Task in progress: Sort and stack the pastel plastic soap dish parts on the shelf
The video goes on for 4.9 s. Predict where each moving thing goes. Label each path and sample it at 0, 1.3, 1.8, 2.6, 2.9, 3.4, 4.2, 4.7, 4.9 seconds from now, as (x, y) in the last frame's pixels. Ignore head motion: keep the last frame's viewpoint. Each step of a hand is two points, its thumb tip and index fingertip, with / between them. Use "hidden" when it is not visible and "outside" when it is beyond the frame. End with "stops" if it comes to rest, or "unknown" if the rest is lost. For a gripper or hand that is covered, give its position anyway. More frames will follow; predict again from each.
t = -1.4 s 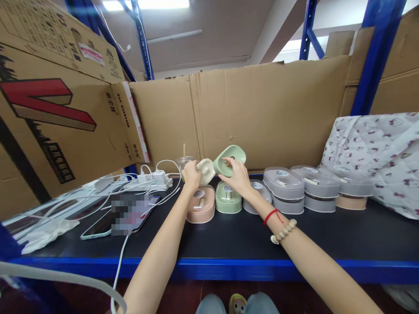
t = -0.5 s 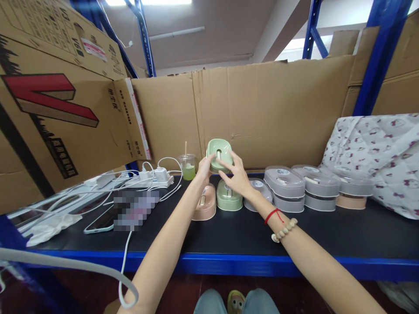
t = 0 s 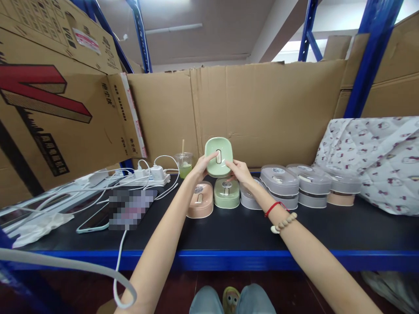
green soap dish body: (219, 156) (220, 160) (214, 159) (226, 168) (224, 180) (227, 175) (223, 167) stops
clear soap dish lid: hidden (273, 156) (215, 151) (226, 161) (224, 172) (226, 167) (223, 161) stops
pink soap dish body: (200, 202) (200, 202) (200, 202) (200, 202) (202, 198) (199, 181) stops
clear soap dish lid: (200, 193) (200, 193) (200, 193) (200, 193) (202, 188) (200, 174) stops
green soap dish body: (227, 195) (227, 195) (227, 195) (227, 195) (227, 195) (229, 193) (223, 178) stops
gray soap dish body: (252, 197) (252, 197) (252, 197) (252, 197) (252, 197) (249, 195) (243, 175) stops
clear soap dish lid: (253, 187) (253, 187) (253, 187) (253, 187) (251, 187) (248, 187) (242, 170) stops
stack of two gray soap dishes: (280, 188) (280, 188) (280, 188) (280, 188) (280, 188) (280, 188) (274, 187) (271, 176) (264, 170)
left hand: (218, 155)/(219, 155) (209, 154)/(216, 152) (204, 147)/(213, 150) (214, 158)/(207, 160) (211, 184)/(204, 180) (232, 186)/(230, 170) (245, 190)/(251, 184) (282, 192)/(288, 171) (294, 191)/(294, 165)
right hand: (222, 163)/(220, 165) (263, 154)/(266, 156) (212, 161)/(212, 149) (226, 159)/(234, 156) (228, 170)/(232, 176) (242, 176)/(240, 177) (257, 166)/(261, 156) (326, 157)/(348, 157) (335, 161)/(356, 170)

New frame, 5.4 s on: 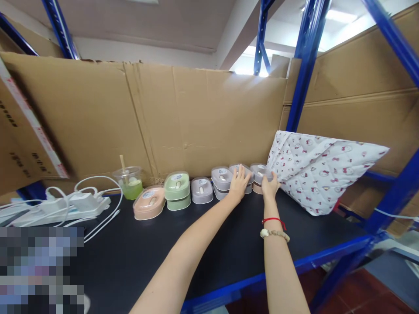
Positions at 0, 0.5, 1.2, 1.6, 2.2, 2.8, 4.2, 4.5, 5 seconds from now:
green soap dish body: (177, 186) (177, 186) (186, 192) (177, 213) (191, 234) (189, 234) (181, 223) stops
cream soap dish tray: hidden hidden hidden hidden hidden hidden (142, 246) (151, 240) (151, 240)
clear soap dish lid: (177, 179) (177, 179) (181, 186) (165, 205) (204, 216) (198, 222) stops
left hand: (242, 189)/(249, 174) (177, 192)/(169, 175) (175, 210)/(171, 188) (166, 232)/(168, 190) (176, 247)/(189, 204) (171, 241)/(181, 219) (144, 239)/(169, 211) (151, 224)/(169, 206) (153, 210)/(132, 196)
right hand: (265, 176)/(271, 171) (248, 176)/(248, 169) (177, 200)/(190, 186) (177, 212)/(175, 198) (212, 230)/(215, 204) (189, 216)/(196, 200) (177, 222)/(195, 214) (178, 220)/(180, 208) (179, 215)/(181, 207)

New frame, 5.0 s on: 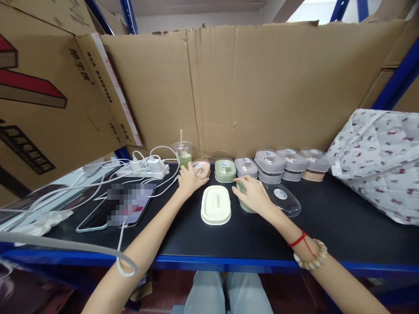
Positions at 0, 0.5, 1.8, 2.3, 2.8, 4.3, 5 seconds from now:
pink soap dish body: (201, 171) (200, 172) (239, 170) (224, 159) (231, 162) hidden (246, 189)
clear soap dish lid: (201, 165) (200, 166) (251, 170) (282, 196) (277, 196) (288, 192) (288, 192)
cream soap dish tray: hidden hidden hidden hidden (232, 160) (213, 176) (222, 195)
left hand: (207, 180)/(190, 166) (218, 215)/(213, 172) (231, 186)/(242, 167) (222, 177)/(224, 158) (231, 181)/(230, 161) (206, 160)/(214, 160) (217, 182)/(219, 176)
right hand: (233, 188)/(232, 182) (232, 189)/(230, 185) (236, 173)/(252, 160) (262, 191)/(271, 175) (259, 184)/(267, 174) unknown

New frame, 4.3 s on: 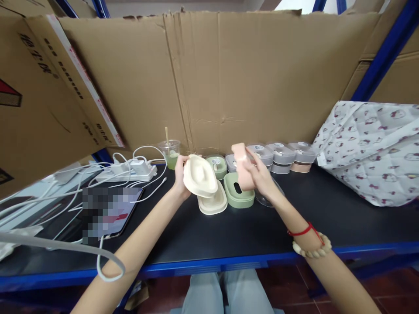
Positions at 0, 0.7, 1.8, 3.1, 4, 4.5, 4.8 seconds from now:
pink soap dish body: hidden (238, 186) (237, 186) hidden (241, 197) stops
cream soap dish tray: (200, 176) (213, 194) (213, 203) stops
green soap dish body: (217, 167) (217, 167) (206, 167) (228, 172) (211, 163) (228, 169) (231, 169)
clear soap dish lid: (217, 161) (217, 161) (204, 162) (235, 176) (271, 184) (278, 186) (278, 186)
cream soap dish tray: hidden hidden hidden hidden (209, 164) (216, 165) (220, 171)
left hand: (193, 159)/(202, 158) (207, 181)/(209, 175) (203, 169)/(201, 165) (221, 167)/(234, 170) (192, 156)/(207, 151) (224, 171)/(206, 155) (219, 167)/(219, 162)

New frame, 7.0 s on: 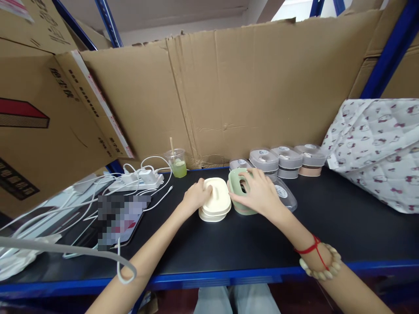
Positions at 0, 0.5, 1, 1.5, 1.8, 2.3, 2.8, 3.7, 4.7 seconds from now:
cream soap dish tray: (215, 195) (217, 198) (217, 198) (217, 198) (217, 198) (217, 198) (214, 206) (210, 193) (220, 197)
gray soap dish body: (240, 167) (240, 167) (226, 170) (216, 172) (213, 173) (209, 148) (192, 157) (186, 158) (254, 168)
clear soap dish lid: (240, 163) (240, 163) (227, 165) (217, 166) (214, 167) (212, 142) (199, 151) (197, 150) (234, 176)
left hand: (207, 187)/(204, 184) (208, 172)/(205, 166) unknown
right hand: (230, 194)/(237, 180) (240, 176)/(238, 173) (250, 170)/(245, 176) (251, 169)/(246, 176) (250, 170)/(245, 176) (221, 204)/(222, 187) (216, 232)/(202, 212) (209, 202)/(207, 185) (252, 167)/(241, 174)

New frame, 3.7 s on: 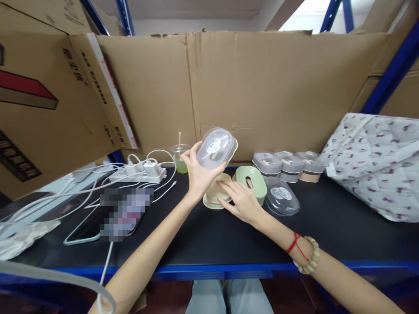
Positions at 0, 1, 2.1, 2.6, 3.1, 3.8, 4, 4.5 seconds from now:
gray soap dish body: (217, 151) (263, 169) (235, 162) (237, 161) (252, 164) (273, 155) (253, 170) (254, 177)
clear soap dish lid: (217, 146) (256, 173) (283, 173) (284, 187) (287, 188) stops
cream soap dish tray: hidden hidden (231, 160) (233, 160) (234, 159) (218, 157) (216, 177) (223, 184)
left hand: (224, 165)/(201, 143) (251, 177)/(247, 171) (218, 160)/(229, 159) (219, 159)/(230, 158) (251, 172)/(247, 165) (218, 156)/(214, 151) (211, 167)/(211, 160) (217, 175)/(217, 162)
right hand: (220, 198)/(217, 182) (268, 166)/(253, 173) (264, 176)/(276, 154) (269, 183)/(274, 173) (239, 189)/(242, 158) (261, 167)/(269, 151) (242, 182)/(249, 172) (252, 172)/(254, 164)

